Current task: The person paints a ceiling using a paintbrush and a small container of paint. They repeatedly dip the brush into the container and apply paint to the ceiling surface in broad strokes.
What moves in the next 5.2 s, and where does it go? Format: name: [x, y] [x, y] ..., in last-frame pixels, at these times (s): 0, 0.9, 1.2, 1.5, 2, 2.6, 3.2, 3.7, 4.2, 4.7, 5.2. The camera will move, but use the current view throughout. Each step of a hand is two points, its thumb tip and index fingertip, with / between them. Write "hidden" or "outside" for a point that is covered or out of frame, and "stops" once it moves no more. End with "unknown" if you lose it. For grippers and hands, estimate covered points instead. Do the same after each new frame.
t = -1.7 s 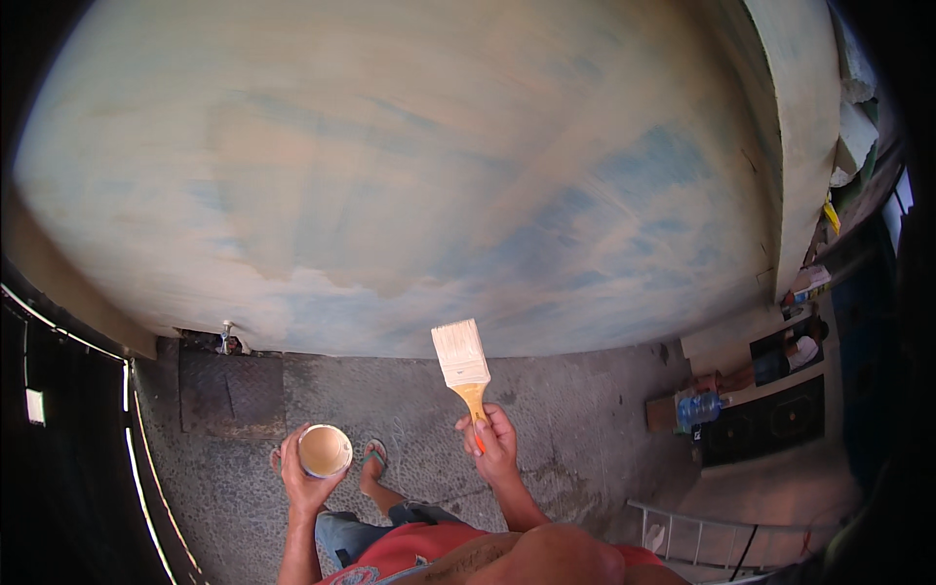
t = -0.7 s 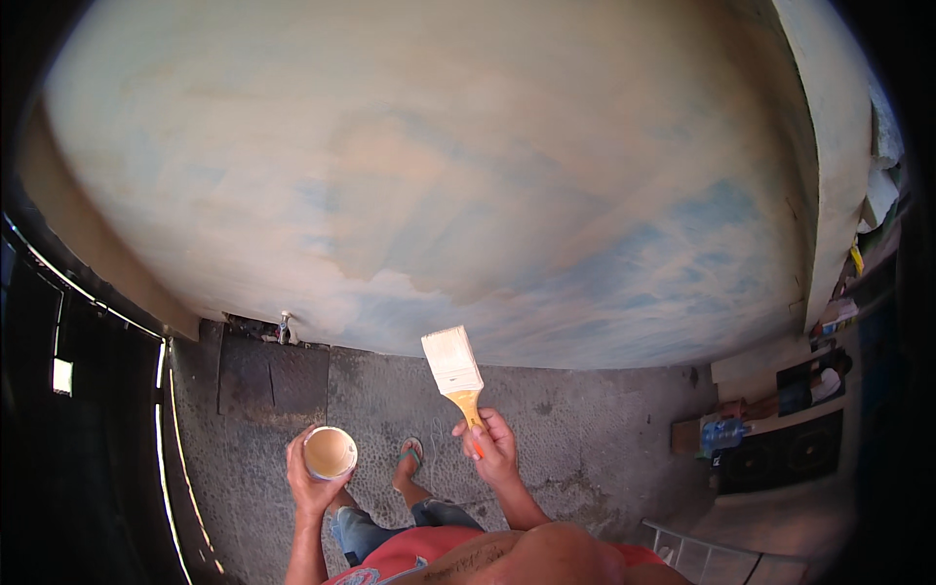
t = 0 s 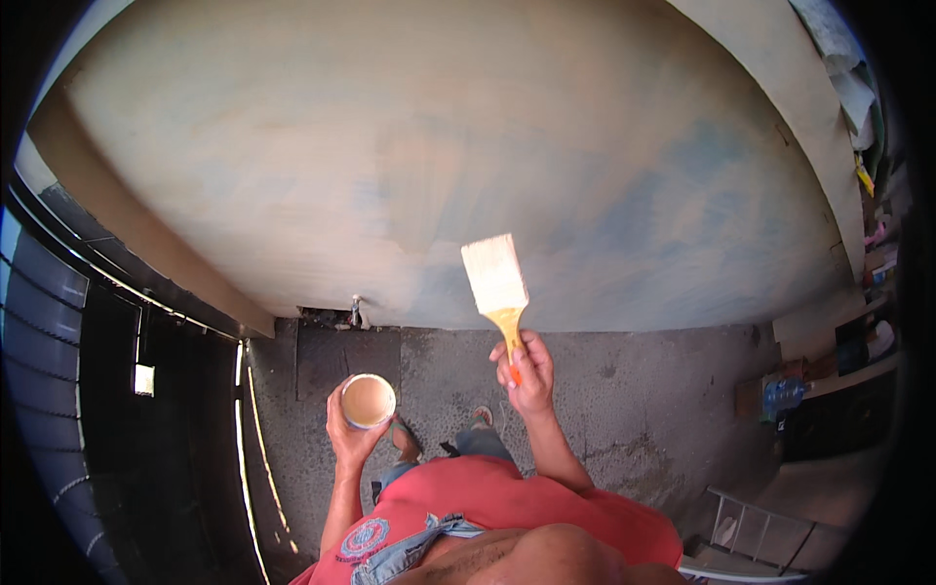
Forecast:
wide wooden paintbrush with orange tip: [503, 309] [510, 302] [505, 281] [534, 162] [548, 100] [559, 66] [533, 46] [525, 29] [528, 8] [536, 21] [527, 24]
small white cup of beige paint: [367, 401] [376, 386] [376, 384] [373, 386] stops
left hand: [390, 416]/[349, 382] [402, 402]/[357, 367] [401, 400]/[357, 366] [399, 399]/[355, 366] [394, 397]/[343, 368] [395, 397]/[343, 367] [390, 396]/[346, 368] [396, 399]/[344, 369] [401, 398]/[351, 370] unknown
right hand: [517, 349]/[508, 335] [529, 331]/[489, 326] [530, 311]/[486, 305] [547, 210]/[508, 195] [552, 103]/[517, 91] [543, 107]/[502, 108] [516, 80]/[493, 96] [499, 76]/[460, 85] [506, 37]/[478, 49] [509, 67]/[472, 87] [513, 60]/[476, 58]

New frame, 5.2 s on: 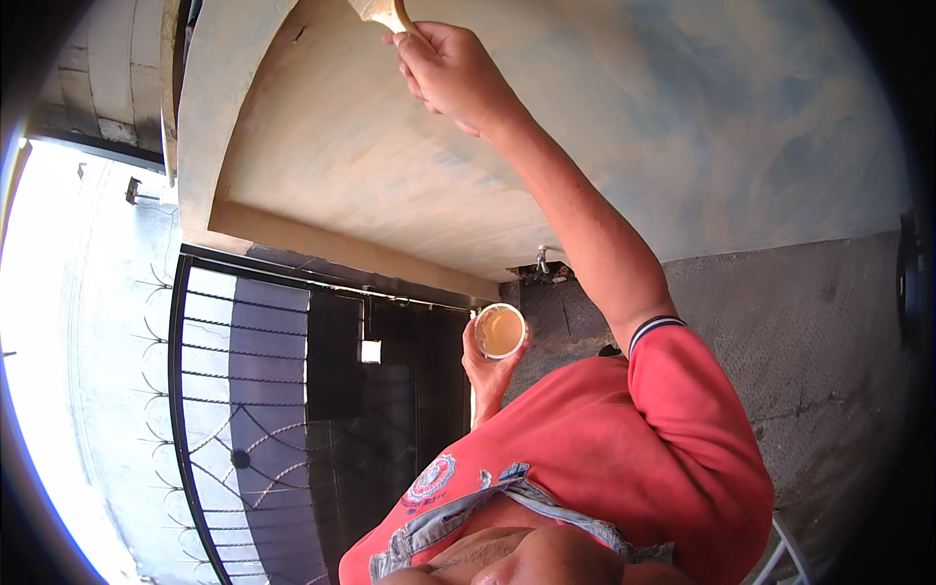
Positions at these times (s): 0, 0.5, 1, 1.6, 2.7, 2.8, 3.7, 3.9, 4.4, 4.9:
wide wooden paintbrush with orange tip: [386, 10] [393, 15] [438, 35] [450, 70] [495, 240] [495, 241] [471, 272] [486, 266] [500, 248] [511, 254]
small white cup of beige paint: [499, 331] [508, 330] [488, 338] [463, 346] [440, 359] [438, 357] [414, 360] [415, 354] [431, 355] [437, 352]
left hand: [527, 341]/[480, 317] [531, 338]/[487, 320] [513, 344]/[470, 329] [483, 355]/[447, 337] [458, 360]/[424, 356] [455, 360]/[421, 353] [425, 372]/[403, 348] [426, 366]/[406, 343] [446, 364]/[418, 347] [454, 360]/[423, 342]
right hand: [397, 43]/[386, 58] [419, 43]/[405, 45] [472, 62]/[457, 60] [466, 103]/[470, 89] [508, 261]/[506, 256] [506, 263]/[505, 258] [475, 298]/[478, 285] [487, 293]/[492, 279] [509, 274]/[507, 264] [518, 275]/[516, 268]

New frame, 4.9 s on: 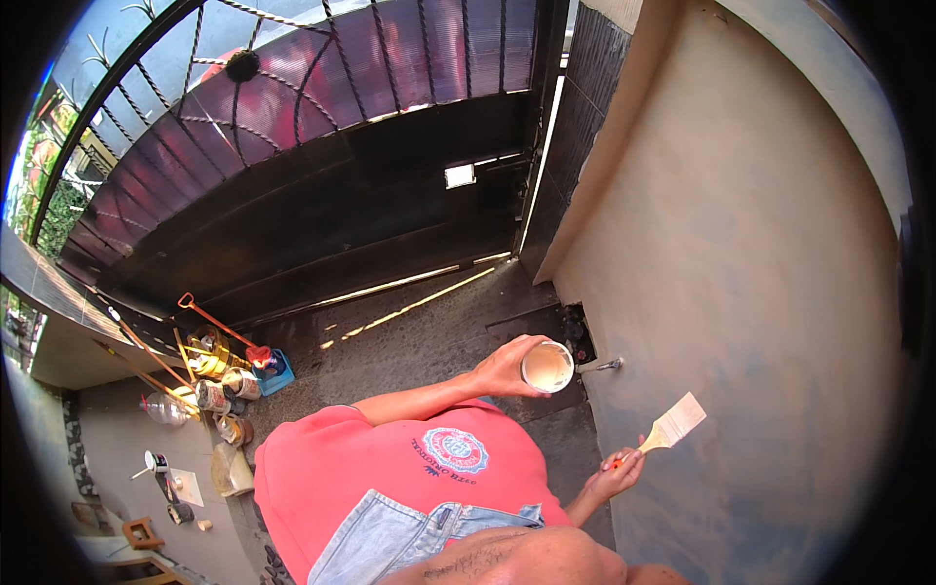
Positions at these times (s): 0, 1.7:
wide wooden paintbrush with orange tip: [658, 436] [643, 425]
small white cup of beige paint: [546, 367] [538, 325]
left hand: [543, 395]/[550, 341] [528, 350]/[549, 302]
right hand: [641, 450]/[642, 434] [620, 433]/[626, 419]

